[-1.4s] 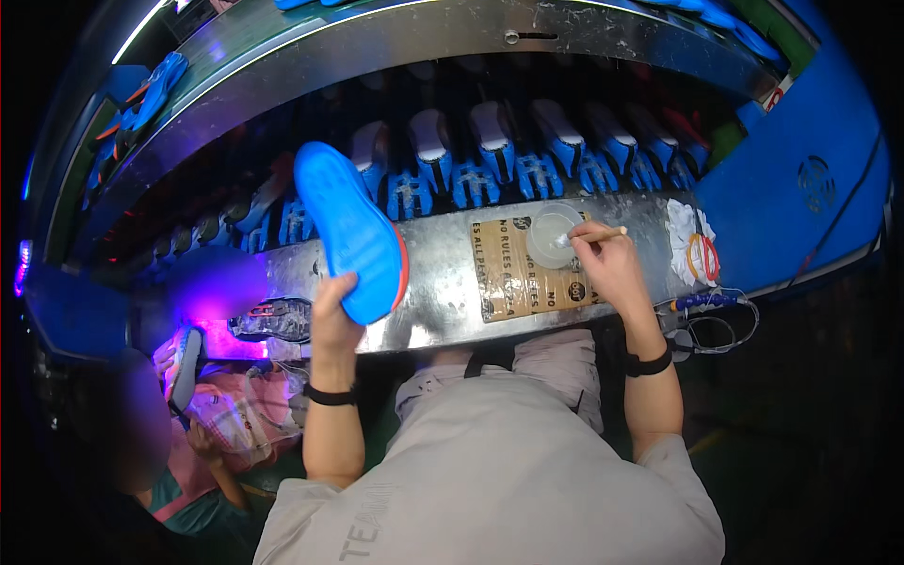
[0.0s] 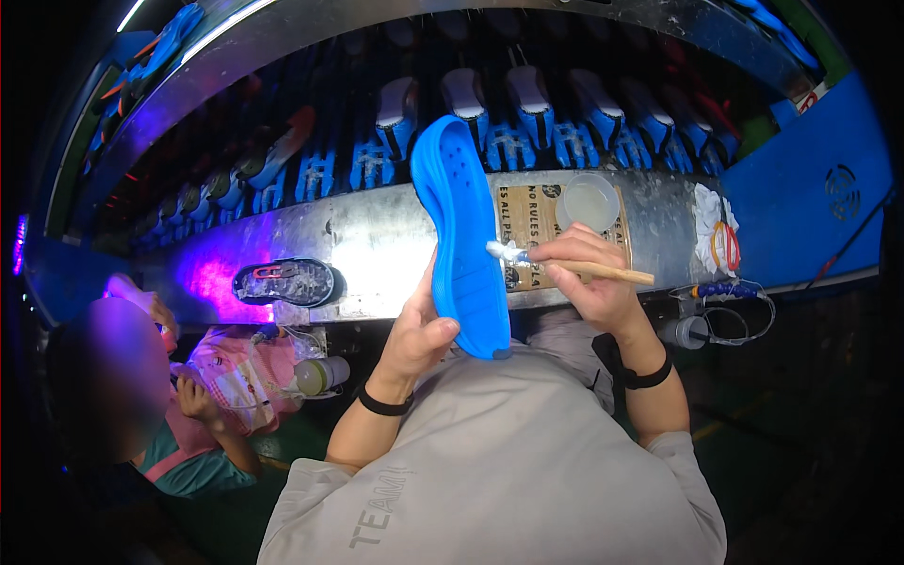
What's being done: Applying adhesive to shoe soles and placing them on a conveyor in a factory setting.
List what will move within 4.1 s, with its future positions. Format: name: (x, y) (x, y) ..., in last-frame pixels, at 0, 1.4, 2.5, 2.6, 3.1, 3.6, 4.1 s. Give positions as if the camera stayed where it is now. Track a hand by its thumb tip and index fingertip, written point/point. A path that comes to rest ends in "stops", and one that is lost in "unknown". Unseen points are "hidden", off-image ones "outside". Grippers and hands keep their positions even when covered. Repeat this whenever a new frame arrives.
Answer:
wooden-handled glue brush: (568, 263) (652, 284) (638, 210) (630, 208) (642, 223) (618, 254) (589, 273)
blue shoe sole: (460, 237) outside hidden hidden hidden hidden hidden
blue shoe sole: hidden hidden (163, 57) (213, 77) (478, 334) (496, 309) (474, 291)
left hand: (457, 322)/(465, 248) outside (118, 160)/(116, 201) (121, 192)/(123, 206) (428, 283)/(452, 256) (480, 321)/(501, 275) (458, 305)/(478, 260)
right hand: (552, 271)/(540, 258) (634, 281)/(621, 270) (627, 210)/(625, 210) (619, 212)/(617, 212) (623, 220)/(619, 211) (601, 263)/(587, 246) (572, 281)/(559, 268)

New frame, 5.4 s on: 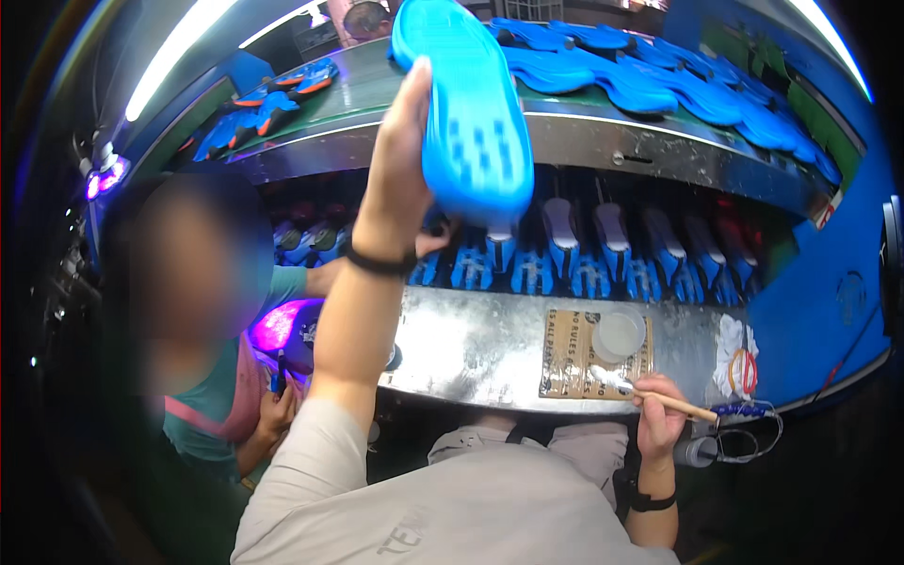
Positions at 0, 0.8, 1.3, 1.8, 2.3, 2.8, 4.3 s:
wooden-handled glue brush: (654, 397) (659, 389) (650, 334) (654, 353) (594, 364) (583, 392) (620, 390)
blue shoe sole: (466, 110) (450, 71) stops
blue shoe sole: hidden (277, 107) (325, 177) (472, 400) (498, 399) (495, 378) (396, 93)
left hand: (416, 79)/(480, 75) (278, 105)/(282, 115) (240, 227)/(233, 232) (451, 379)/(498, 360) (477, 412)/(507, 379) (478, 389)/(501, 358) (367, 107)/(375, 84)
right hand: (646, 401)/(639, 388) (637, 386)/(629, 377) (640, 336)/(638, 333) (638, 352)/(633, 343) (582, 367)/(572, 353) (566, 397)/(558, 385) (599, 390)/(590, 380)

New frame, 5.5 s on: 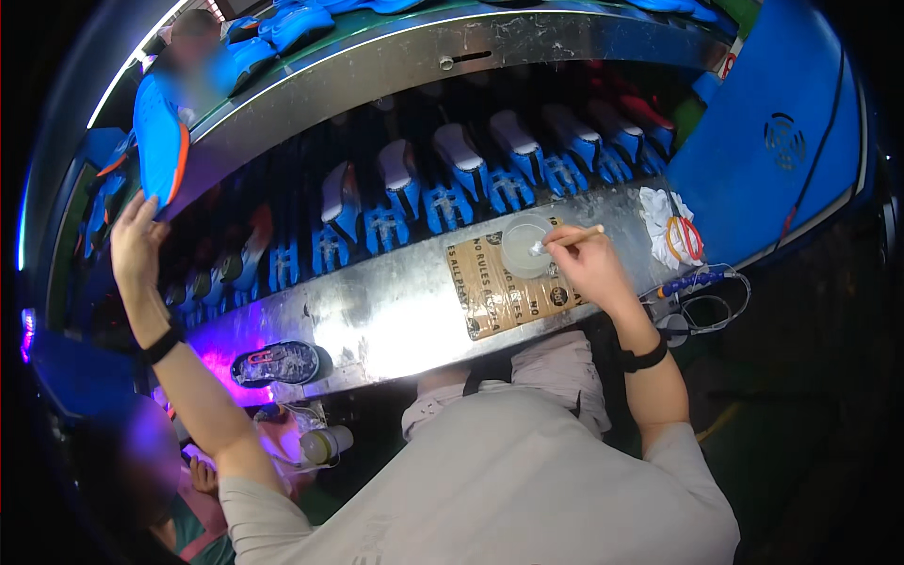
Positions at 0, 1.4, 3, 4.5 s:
wooden-handled glue brush: (568, 239) (481, 262) (566, 294) (596, 265)
blue shoe sole: (161, 138) (407, 289) (350, 233) hidden
left hand: (150, 197)/(154, 188) (422, 378)/(425, 326) (285, 372)/(363, 298) unknown
right hand: (555, 246)/(552, 243) (465, 272)/(455, 263) (560, 297)/(547, 284) (579, 270)/(575, 261)

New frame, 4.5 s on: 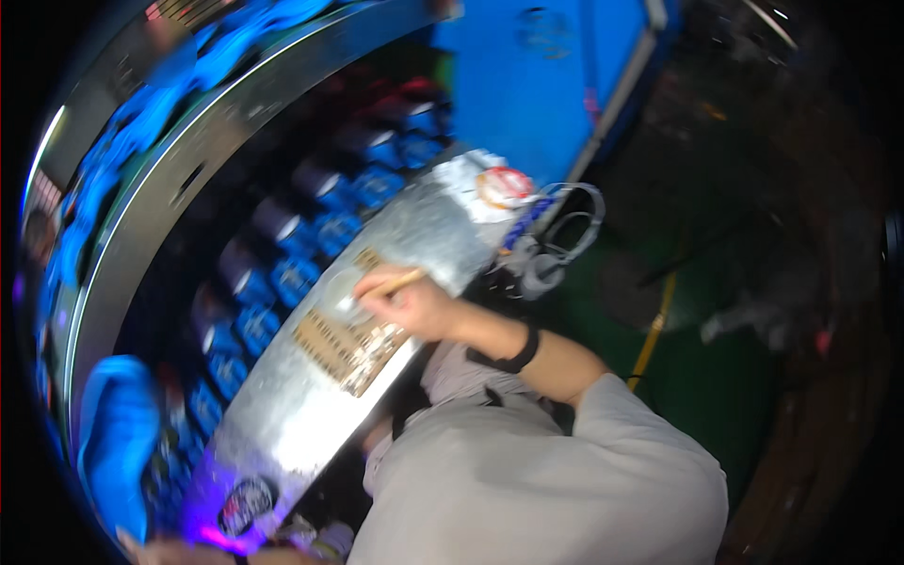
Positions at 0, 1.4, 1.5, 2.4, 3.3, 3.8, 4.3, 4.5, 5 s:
wooden-handled glue brush: (384, 288) (340, 355) (343, 362) (370, 346) (395, 307) (395, 301) (408, 292) (406, 253) (384, 243)
blue shoe sole: hidden (325, 427) (320, 427) (233, 407) hidden hidden hidden (67, 252) (67, 252)
blue shoe sole: hidden hidden hidden hidden hidden hidden (46, 303) (48, 345) (122, 404)
right hand: (368, 304)/(363, 297) (334, 370)/(323, 369) (336, 379)/(326, 378) (367, 359)/(353, 357) (377, 324)/(363, 324) (374, 317)/(360, 317) (388, 311)/(374, 309) (388, 266)/(385, 265) (372, 256)/(371, 256)

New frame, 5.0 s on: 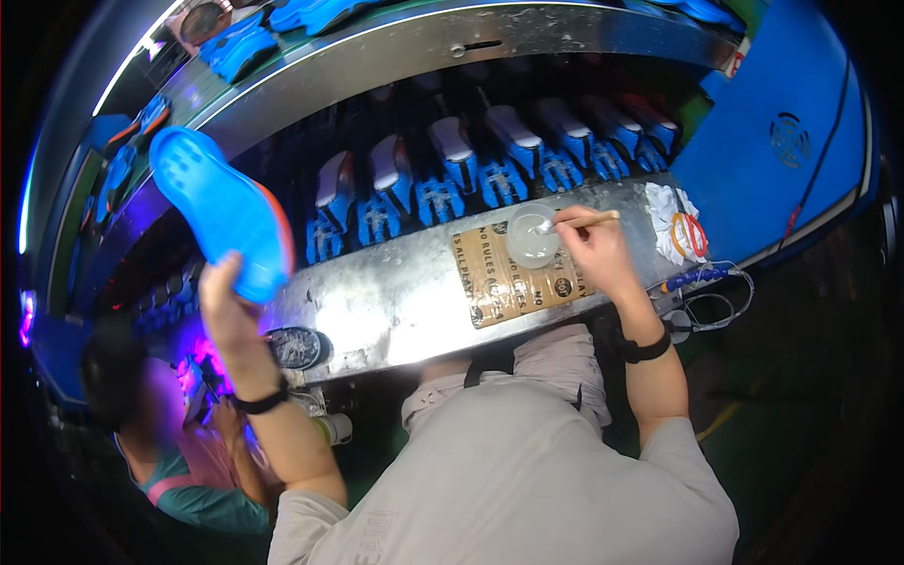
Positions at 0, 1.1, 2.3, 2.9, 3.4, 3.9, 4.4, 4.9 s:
wooden-handled glue brush: (579, 222) (485, 270) (526, 308) (576, 283) (551, 281) (548, 281) (553, 277) (587, 230)
blue shoe sole: (223, 212) (414, 306) (377, 277) (170, 57) (235, 55) stops
blue shoe sole: hidden hidden hidden (115, 151) (146, 114) (154, 132) (176, 164) (413, 316)
left hand: (231, 258)/(239, 242) (420, 386)/(417, 310) (388, 363)/(381, 289) (123, 120)/(173, 62) (173, 128)/(173, 121) (162, 137)/(162, 136) (192, 198)/(195, 190) (381, 338)/(430, 316)
right hand: (563, 227)/(560, 226) (468, 279)/(458, 268) (515, 316)/(502, 311) (571, 283)/(562, 274) (566, 281)/(553, 272) (551, 283)/(539, 274) (544, 278)/(534, 272) (571, 232)/(569, 230)

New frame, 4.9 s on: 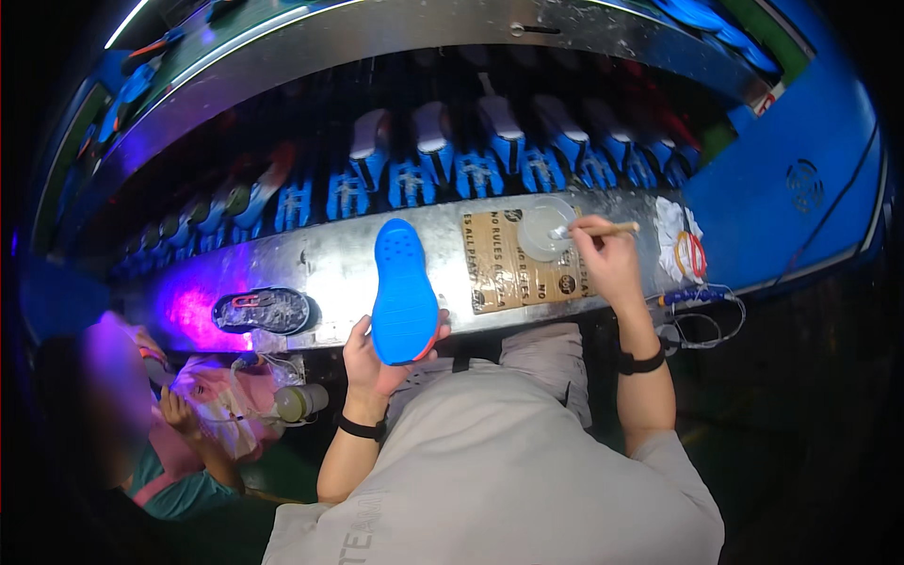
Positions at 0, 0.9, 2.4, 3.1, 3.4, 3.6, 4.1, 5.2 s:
wooden-handled glue brush: (596, 230) (525, 263) (625, 261) (635, 269) (629, 269) (627, 269) (625, 279) (604, 247)
blue shoe sole: (404, 292) (427, 282) (402, 258) outside stops
blue shoe sole: (144, 95) (144, 95) (144, 95) (144, 95) (154, 85) (154, 71) (201, 21) (186, 71)
left hand: (369, 312)/(422, 295) (430, 360)/(431, 286) (366, 329)/(419, 272) (168, 48)/(176, 43) (140, 79)/(121, 92) (170, 58)/(140, 57) (196, 17)/(191, 20) (168, 101)/(146, 131)
right hand: (580, 231)/(577, 228) (507, 268)/(495, 255) (624, 262)/(618, 245) (636, 264)/(628, 253) (629, 265)/(622, 256) (626, 264)/(620, 256) (623, 273)/(619, 264) (614, 256)/(614, 248)

